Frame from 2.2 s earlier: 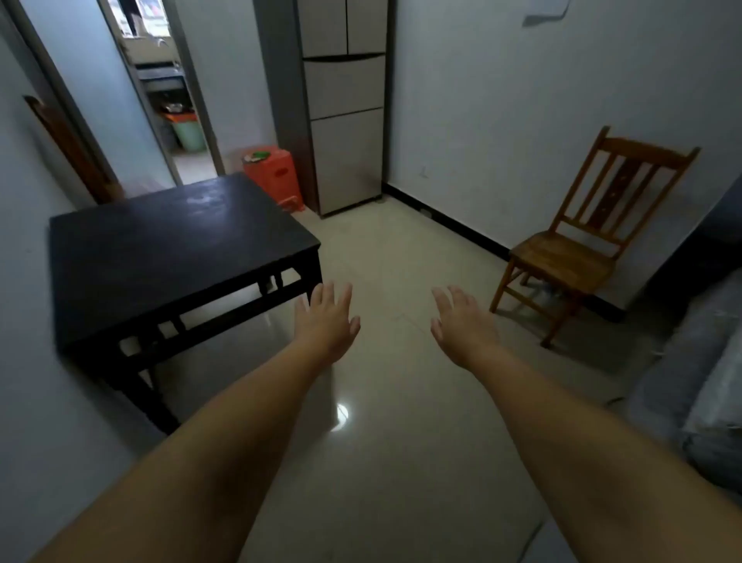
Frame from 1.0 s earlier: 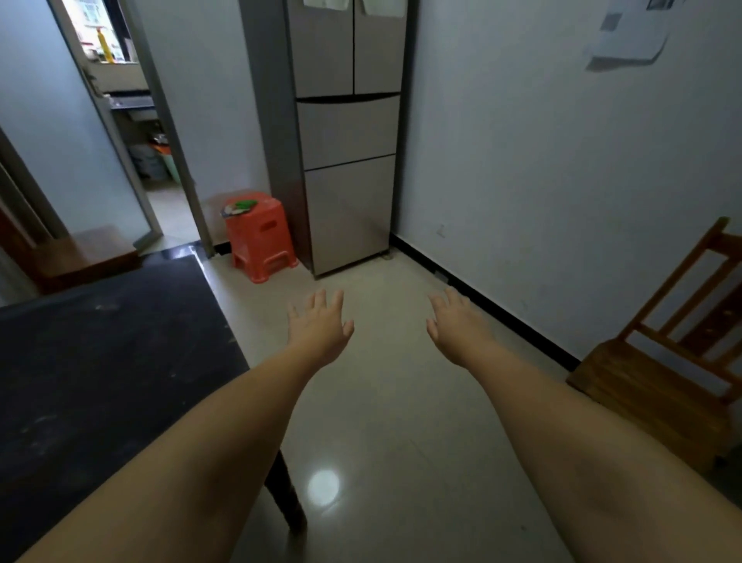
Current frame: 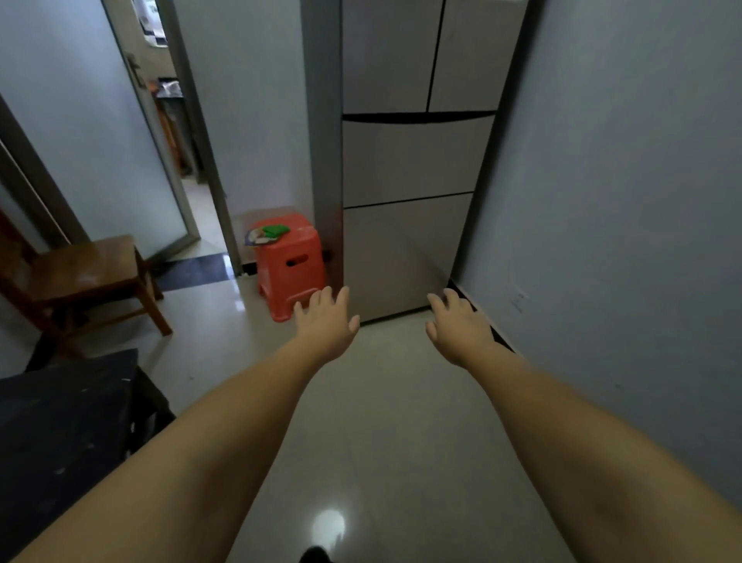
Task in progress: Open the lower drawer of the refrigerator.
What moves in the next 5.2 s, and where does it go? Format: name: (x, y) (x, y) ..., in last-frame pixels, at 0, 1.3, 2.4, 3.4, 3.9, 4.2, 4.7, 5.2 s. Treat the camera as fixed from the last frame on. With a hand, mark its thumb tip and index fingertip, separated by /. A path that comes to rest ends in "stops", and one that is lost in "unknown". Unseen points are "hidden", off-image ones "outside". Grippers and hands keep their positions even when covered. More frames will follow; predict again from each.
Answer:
grey middle refrigerator door: (415, 160) (415, 160) (417, 164) (486, 198) (519, 192) (525, 189) (529, 188) (534, 226)
left hand: (356, 314)/(342, 285) (357, 148)/(343, 138) (371, 143)/(362, 150) (484, 156)/(501, 144) (533, 163)/(556, 149) (549, 165)/(572, 148) (554, 161)/(572, 143) (448, 164)/(449, 153)
right hand: (428, 317)/(432, 292) (382, 138)/(384, 130) (387, 138)/(393, 133) (506, 162)/(513, 143) (579, 167)/(584, 147) (598, 166)/(602, 146) (595, 160)/(602, 142) (490, 164)/(487, 156)

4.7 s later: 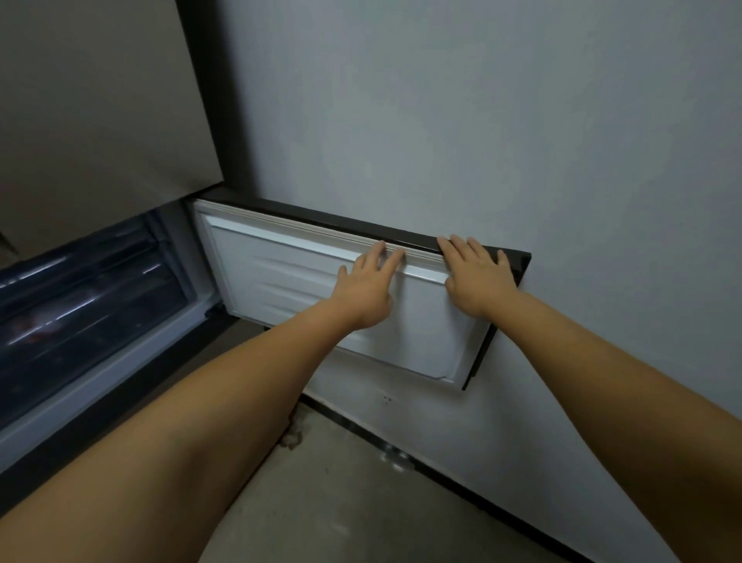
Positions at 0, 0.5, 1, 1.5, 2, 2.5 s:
grey middle refrigerator door: (345, 294) (357, 279) stops
clear plastic refrigerator drawer: (81, 325) (81, 325) (81, 325) (81, 325) (76, 337) (95, 351)
left hand: (383, 293)/(398, 247) (158, 383)/(153, 341) (34, 391)/(5, 371) outside outside (13, 406)/(14, 386)
right hand: (451, 274)/(443, 234) (264, 330)/(250, 306) (152, 326)/(144, 309) (103, 289)/(91, 288) (117, 281)/(107, 276) (162, 316)/(148, 308)

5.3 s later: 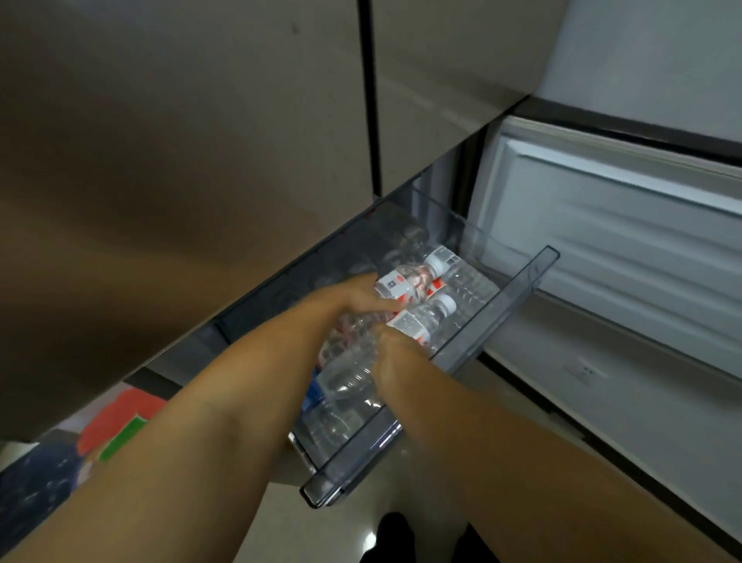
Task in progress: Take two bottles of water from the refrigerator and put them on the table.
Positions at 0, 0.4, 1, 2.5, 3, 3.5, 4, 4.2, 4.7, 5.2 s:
water bottle with red-and-white label: (377, 302) (365, 288) (458, 269) outside hidden hidden hidden hidden hidden hidden
water bottle with red-and-white label: hidden (387, 331) (549, 270) hidden hidden hidden hidden hidden hidden hidden
left hand: (406, 303)/(391, 291) (386, 288)/(376, 275) (475, 241)/(469, 265) unknown

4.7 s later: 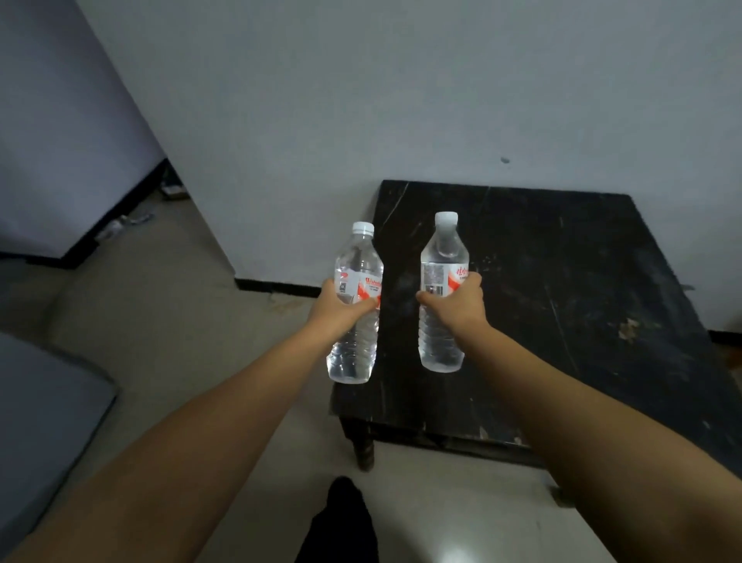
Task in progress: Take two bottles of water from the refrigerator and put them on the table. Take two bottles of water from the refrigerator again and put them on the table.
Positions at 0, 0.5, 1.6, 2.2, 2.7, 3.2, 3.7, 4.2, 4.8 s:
water bottle with red-and-white label: (356, 304) (373, 224) (403, 151) (402, 152) (404, 153) (404, 153) (404, 153) hidden hidden
water bottle with red-and-white label: (443, 294) (442, 236) (439, 152) (437, 157) (438, 157) (438, 157) (438, 157) hidden hidden
left hand: (378, 298)/(352, 284) (389, 228)/(384, 217) (413, 161)/(397, 150) (414, 165)/(391, 150) (386, 185)/(376, 179) (314, 241)/(307, 236) (232, 326)/(217, 325) outside unknown
right hand: (418, 292)/(457, 275) (422, 235)/(455, 225) (424, 157)/(446, 145) (422, 168)/(450, 158) (424, 187)/(434, 173) (373, 246)/(374, 230) (293, 291)/(282, 285) (74, 501)/(48, 501) unknown

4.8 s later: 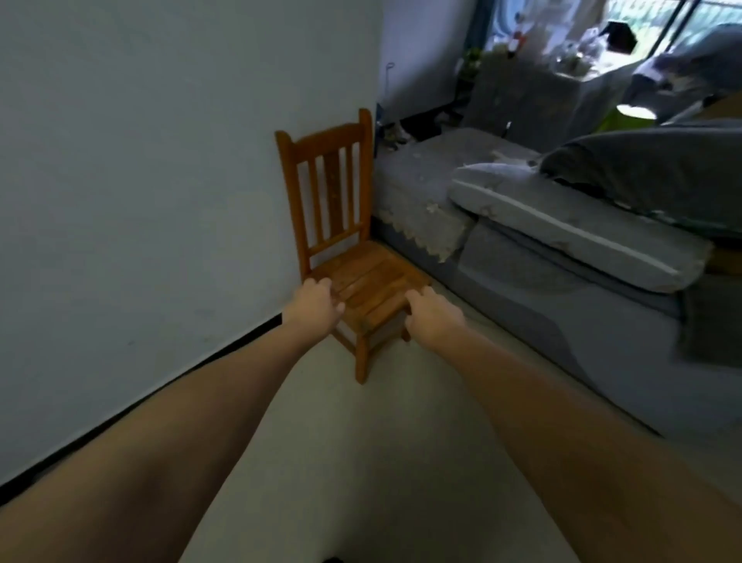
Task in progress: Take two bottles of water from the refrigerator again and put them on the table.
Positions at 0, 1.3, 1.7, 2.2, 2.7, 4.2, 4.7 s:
left hand: (342, 302)/(331, 294) outside outside outside unknown
right hand: (409, 309)/(407, 297) outside outside outside unknown

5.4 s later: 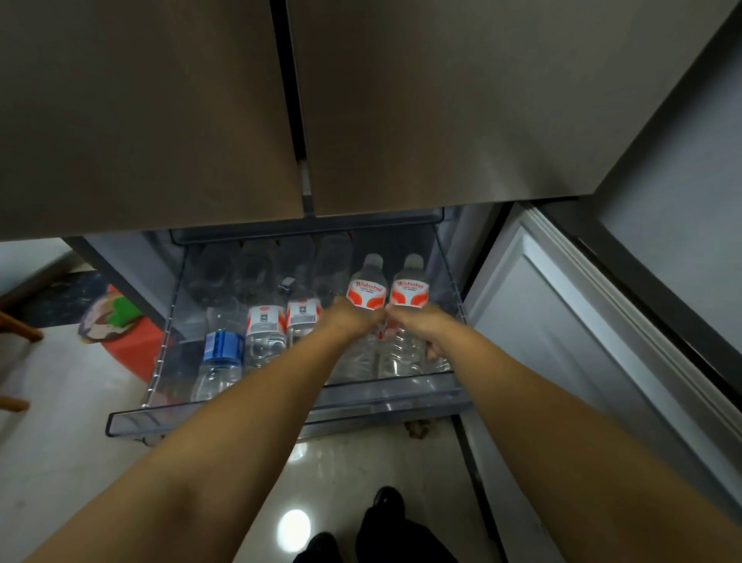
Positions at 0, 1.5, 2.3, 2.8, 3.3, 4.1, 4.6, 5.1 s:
water bottle with red-and-white label: (362, 316) outside hidden hidden hidden hidden hidden hidden
water bottle with red-and-white label: (405, 316) outside hidden hidden hidden hidden hidden hidden
left hand: (389, 309)/(359, 306) outside unknown
right hand: (384, 304)/(397, 311) outside unknown

